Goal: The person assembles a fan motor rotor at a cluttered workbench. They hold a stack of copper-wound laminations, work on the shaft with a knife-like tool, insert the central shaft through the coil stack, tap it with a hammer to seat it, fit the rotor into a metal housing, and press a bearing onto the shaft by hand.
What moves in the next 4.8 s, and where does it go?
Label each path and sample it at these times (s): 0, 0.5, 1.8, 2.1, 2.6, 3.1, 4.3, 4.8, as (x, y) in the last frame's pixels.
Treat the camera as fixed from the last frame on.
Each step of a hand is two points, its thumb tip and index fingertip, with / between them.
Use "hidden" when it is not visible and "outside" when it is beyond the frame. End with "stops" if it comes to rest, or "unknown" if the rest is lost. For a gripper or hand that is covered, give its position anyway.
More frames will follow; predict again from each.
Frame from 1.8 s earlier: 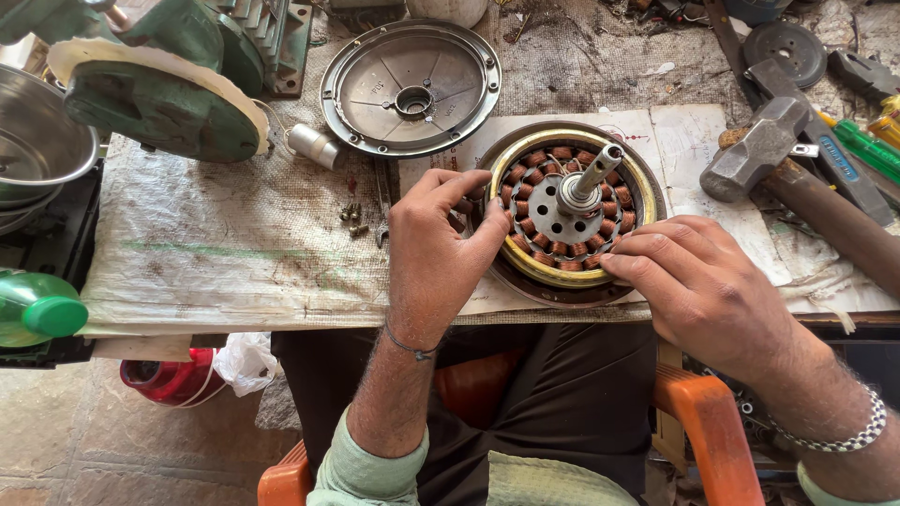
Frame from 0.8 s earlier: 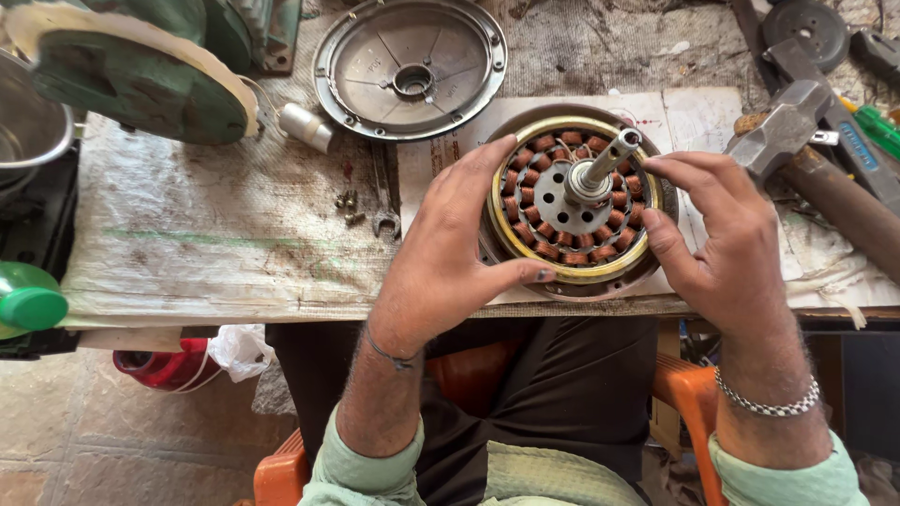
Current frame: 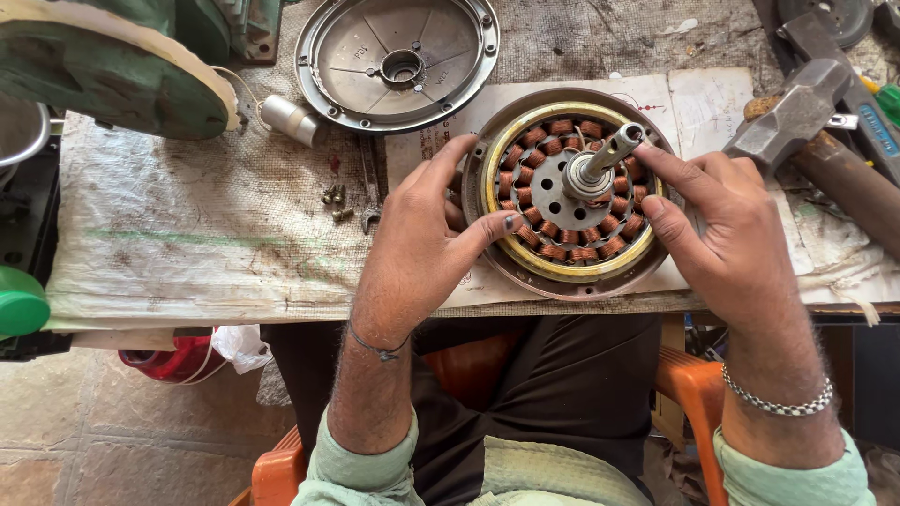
left hand: (519, 224)/(468, 136) (504, 206)/(457, 121) (547, 254)/(497, 138) stops
right hand: (642, 205)/(644, 150) (664, 199)/(677, 195) (596, 147)/(636, 115) (610, 161)/(604, 118) (602, 145)/(615, 114) (592, 142)/(617, 116) (589, 163)/(601, 123) (586, 152)/(615, 123)

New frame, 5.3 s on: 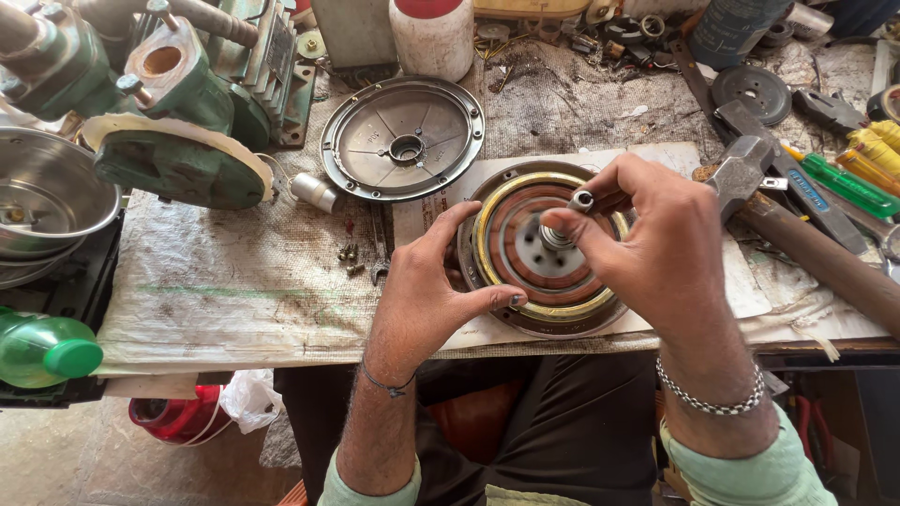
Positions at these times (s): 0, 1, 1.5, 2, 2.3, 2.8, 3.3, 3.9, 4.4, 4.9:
left hand: (528, 299)/(481, 203) (536, 315)/(472, 176) stops
right hand: (554, 215)/(587, 187) (569, 205)/(585, 176) (568, 209)/(581, 180) (566, 207)/(578, 181) (566, 208)/(580, 182) (566, 207)/(576, 180) (567, 215)/(566, 185) (574, 210)/(564, 186) (578, 207)/(565, 181) (574, 212)/(560, 178)

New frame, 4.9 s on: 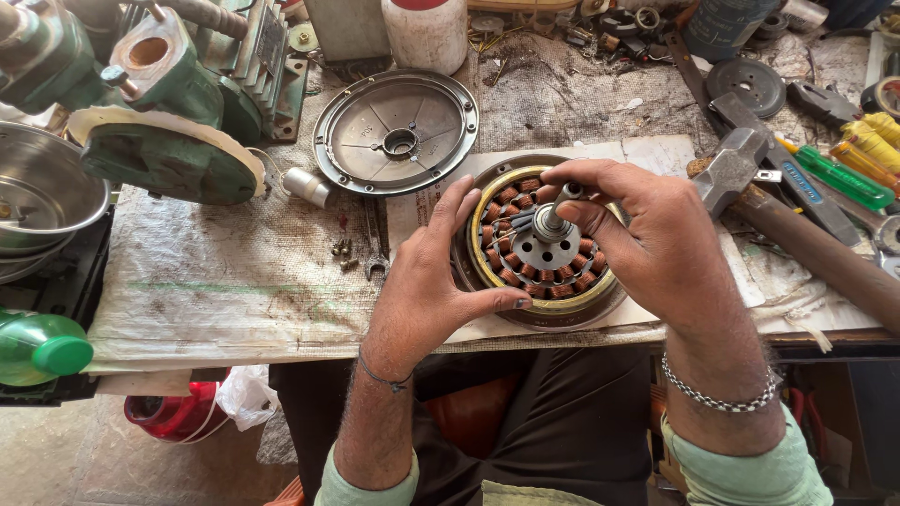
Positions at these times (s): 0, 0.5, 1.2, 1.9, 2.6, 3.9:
right hand: (568, 206)/(555, 171) (560, 206)/(551, 182) (545, 210)/(563, 177) (537, 218)/(569, 171) (551, 213)/(565, 165) (562, 203)/(570, 174)

